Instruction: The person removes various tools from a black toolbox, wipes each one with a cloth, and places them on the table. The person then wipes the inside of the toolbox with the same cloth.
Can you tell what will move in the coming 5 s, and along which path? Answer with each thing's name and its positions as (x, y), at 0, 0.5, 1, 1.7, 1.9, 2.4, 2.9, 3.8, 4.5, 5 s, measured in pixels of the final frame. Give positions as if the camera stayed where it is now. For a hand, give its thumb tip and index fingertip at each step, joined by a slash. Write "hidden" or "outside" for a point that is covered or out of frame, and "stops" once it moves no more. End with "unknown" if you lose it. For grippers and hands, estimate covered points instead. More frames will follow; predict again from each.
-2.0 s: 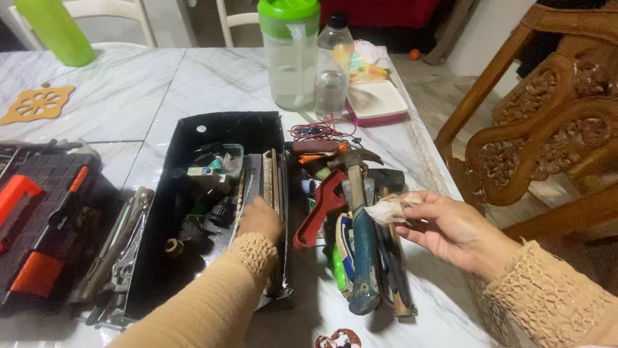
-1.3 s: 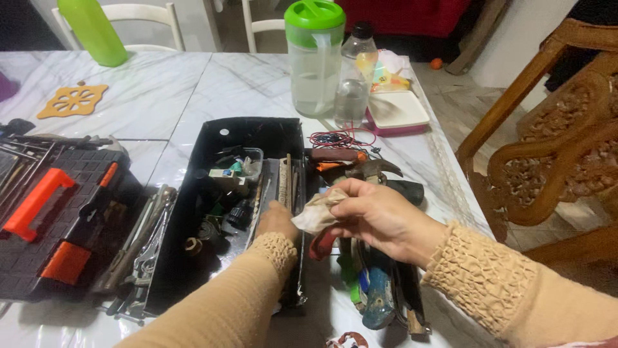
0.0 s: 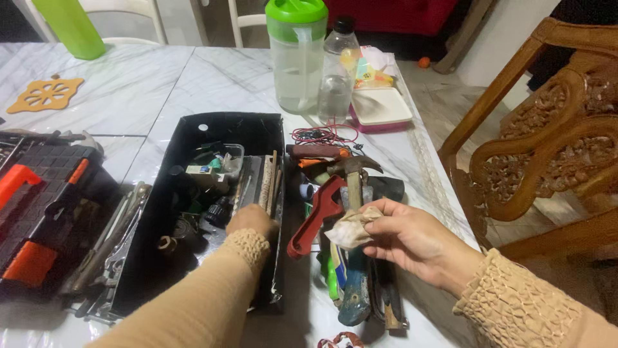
stained white cloth: (351, 229) (358, 236) (389, 197) (470, 193) (489, 172) (465, 185) (463, 196) (422, 208) (445, 199) (439, 213)
bundle of rusty metal rods: (269, 193) (259, 197) (255, 158) (445, 213) (446, 244) (434, 255) (417, 244) (403, 227) (398, 199) (402, 196)
left hand: (274, 226)/(258, 222) (267, 219)/(248, 221) (265, 178)/(265, 173) (466, 237)/(453, 234) (444, 227)/(455, 249) (407, 223)/(442, 258) (397, 202)/(434, 223) (409, 189)/(421, 204) (410, 169)/(433, 161) (408, 160)/(418, 162)
right hand: (368, 225)/(359, 215) (374, 229)/(366, 220) (406, 187)/(386, 182) (480, 174)/(472, 174) (502, 157)/(488, 154) (454, 176)/(451, 180) (461, 205)/(450, 198) (423, 203)/(418, 204) (449, 189)/(439, 187) (445, 200)/(431, 196)

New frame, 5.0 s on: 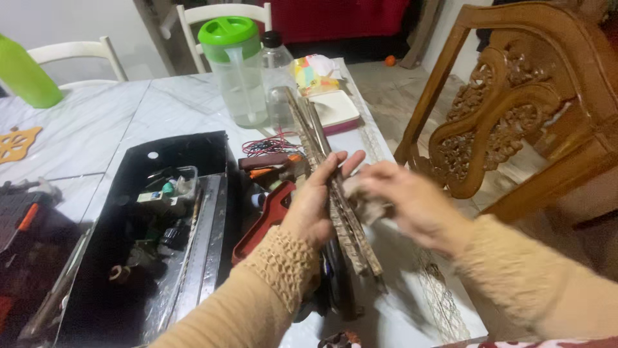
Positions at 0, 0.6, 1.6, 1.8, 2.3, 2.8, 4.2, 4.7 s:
stained white cloth: (366, 199) (390, 237) (416, 162) (389, 168) (396, 168) (402, 186) (418, 260) hidden
bundle of rusty metal rods: (334, 189) (361, 201) (387, 199) (381, 199) (376, 218) (378, 222) (380, 225) (369, 214)
left hand: (331, 154)/(346, 154) (359, 164)/(370, 168) (382, 220)/(370, 211) (382, 212)/(370, 203) (400, 195)/(393, 210) (392, 196)/(390, 202) (390, 207)/(389, 207) (375, 227)/(371, 224)
right hand: (368, 186)/(359, 184) (384, 228)/(374, 231) (405, 136)/(403, 140) (381, 170)/(377, 170) (403, 167)/(395, 169) (396, 188)/(386, 193) (436, 266)/(423, 267) (391, 245)/(376, 245)

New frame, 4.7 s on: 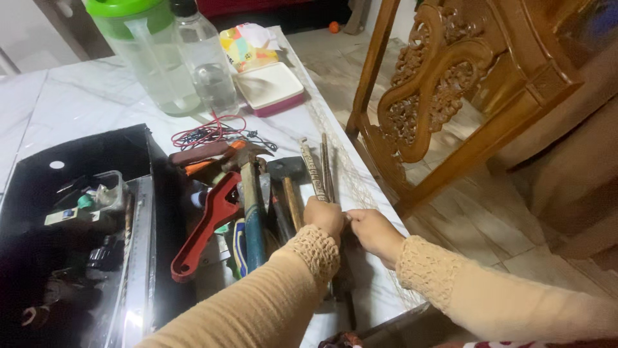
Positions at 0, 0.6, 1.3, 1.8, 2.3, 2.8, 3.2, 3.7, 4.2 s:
stained white cloth: hidden hidden (297, 188) (196, 192) (130, 247) (153, 244) (188, 231) (330, 216) (327, 201)
bundle of rusty metal rods: (323, 195) (319, 190) (321, 225) stops
steel ruler and long drill bit: (135, 259) (135, 259) (135, 259) (135, 259) (127, 242) (138, 238) (54, 186) (306, 194) (306, 198)
left hand: (332, 208)/(328, 205) (333, 185)/(331, 198) (234, 177)/(292, 180) (144, 231)/(153, 229) (137, 278)/(135, 276) (149, 257)/(134, 254) (78, 201)/(61, 200) (308, 201)/(296, 202) (332, 223)/(310, 216)
right hand: (350, 223)/(335, 226) (354, 214)/(344, 216) (300, 180)/(294, 175) (189, 193)/(181, 188) (117, 246)/(113, 244) (147, 240)/(141, 239) (183, 220)/(174, 218) (314, 195)/(310, 200) (323, 205)/(320, 208)

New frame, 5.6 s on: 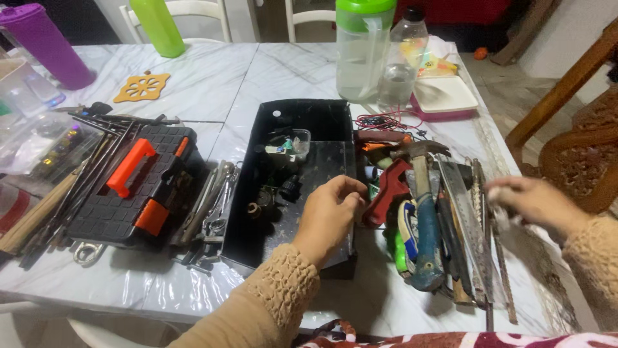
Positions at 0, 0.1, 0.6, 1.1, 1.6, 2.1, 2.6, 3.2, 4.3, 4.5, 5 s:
stained white cloth: (499, 208) (463, 206) (284, 194) (290, 195) (298, 196) (532, 228) (565, 287) (568, 290) (326, 179) (317, 174) (322, 164)
brown spool with black piece: (255, 209) (255, 209) (255, 209) (256, 205) (269, 190) (494, 208) (538, 265) (537, 264) hidden hidden hidden
left hand: (353, 198)/(360, 195) (344, 200)/(352, 196) (292, 223)/(294, 222) (271, 213)/(252, 207) (259, 203)/(250, 190) (419, 214)/(435, 199) (478, 246)/(493, 238) (467, 249)/(482, 241) (288, 197)/(287, 189) (285, 197)/(277, 175) (277, 147)/(261, 141)
right hand: (492, 196)/(485, 190) (462, 169)/(454, 166) (277, 198)/(272, 176) (266, 206)/(256, 198) (291, 187)/(284, 175) (520, 211)/(515, 196) (543, 274)/(528, 257) (550, 276)/(535, 230) (302, 153)/(305, 158) (297, 155)/(298, 151) (283, 152)/(287, 143)

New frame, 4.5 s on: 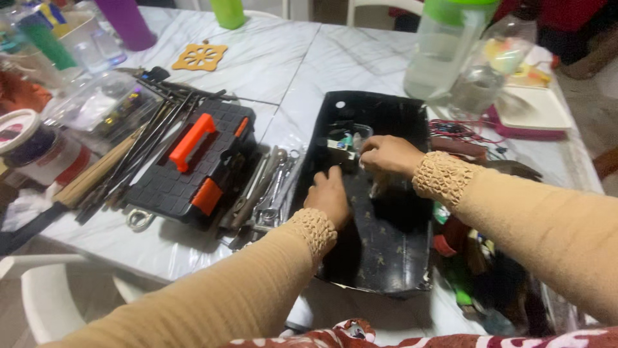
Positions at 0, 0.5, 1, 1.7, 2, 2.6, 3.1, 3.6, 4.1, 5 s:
stained white cloth: (380, 181) (389, 172) (399, 163) outside outside outside outside (612, 255) (606, 263) (615, 253)
white circuit breaker: (341, 152) (355, 150) (370, 148) (584, 169) outside outside (578, 216) (571, 231) (567, 242) (573, 234)
black round plastic fittings: hidden hidden hidden hidden hidden hidden (504, 285) (461, 288) (457, 327) (463, 328)
left hand: (344, 200)/(337, 175) (347, 148)/(328, 138) (331, 148)/(327, 148) (507, 165)/(488, 156) (496, 177)/(478, 174) (496, 220)/(476, 207) (501, 307)/(494, 267) (475, 306)/(446, 269) outside/(446, 301) (476, 343)/(452, 319)
right hand: (362, 158)/(362, 153) (346, 152)/(351, 142) (387, 141)/(389, 144) outside outside outside (616, 204)/(606, 210) (601, 213)/(589, 221) (596, 224)/(585, 230) (603, 211)/(588, 218)

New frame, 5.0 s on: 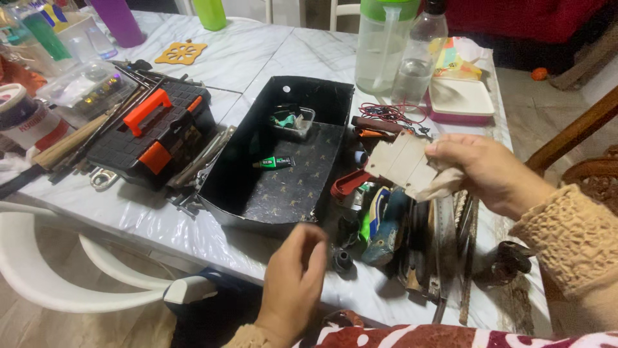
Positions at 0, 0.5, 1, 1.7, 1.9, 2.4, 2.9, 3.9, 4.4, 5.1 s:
stained white cloth: (442, 182) (434, 95) (387, 112) (447, 61) (431, 99) (413, 97) (378, 120) (451, 156) (433, 144) (322, 136)
white circuit breaker: (403, 162) (387, 135) (376, 120) (414, 108) (385, 121) (385, 135) (372, 141) (406, 150) (391, 173) (391, 173)
left hand: (326, 248)/(321, 238) (359, 128)/(378, 140) (372, 115)/(391, 126) (376, 98)/(397, 99) (362, 84)/(383, 83) (357, 81)/(413, 101) (361, 90)/(398, 90) (413, 154)/(395, 133) (323, 125)/(327, 119) (270, 159)/(256, 132)
right hand: (431, 147)/(427, 156) (440, 76)/(425, 81) (404, 114)/(394, 104) (459, 66)/(445, 63) (427, 102)/(419, 96) (413, 91)/(407, 89) (389, 122)/(384, 119) (464, 149)/(459, 149) (443, 137)/(439, 136) (324, 121)/(315, 117)

